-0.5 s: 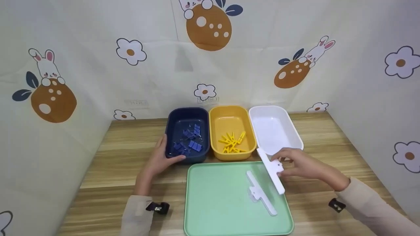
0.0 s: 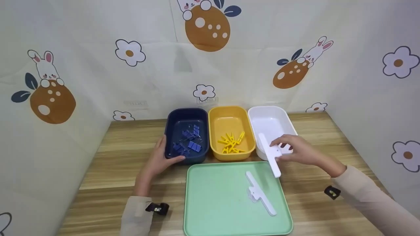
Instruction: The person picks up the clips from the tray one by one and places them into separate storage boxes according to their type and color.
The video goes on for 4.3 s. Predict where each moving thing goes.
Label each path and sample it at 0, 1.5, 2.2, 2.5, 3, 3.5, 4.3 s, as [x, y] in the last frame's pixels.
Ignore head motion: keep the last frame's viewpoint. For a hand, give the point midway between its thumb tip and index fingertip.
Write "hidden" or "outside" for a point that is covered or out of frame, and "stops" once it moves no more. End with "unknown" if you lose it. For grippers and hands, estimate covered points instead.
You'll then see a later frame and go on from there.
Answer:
long white bag clip: [270, 155] [270, 129] [265, 131] [263, 137] stops
right hand: [271, 156] [270, 131] [265, 132] [265, 134] [265, 136] [267, 140] [268, 157]

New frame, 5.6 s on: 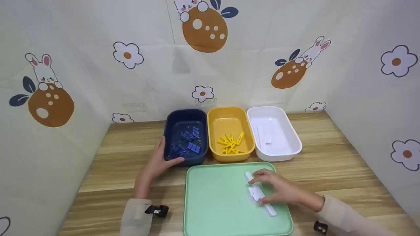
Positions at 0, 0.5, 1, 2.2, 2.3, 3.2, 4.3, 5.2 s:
long white bag clip: [259, 193] [260, 194] [261, 188] [268, 163] [269, 160] [279, 141] [282, 126] [281, 125]
right hand: [251, 196] [252, 198] [255, 191] [263, 167] [264, 164] [273, 144] [276, 129] [274, 127]

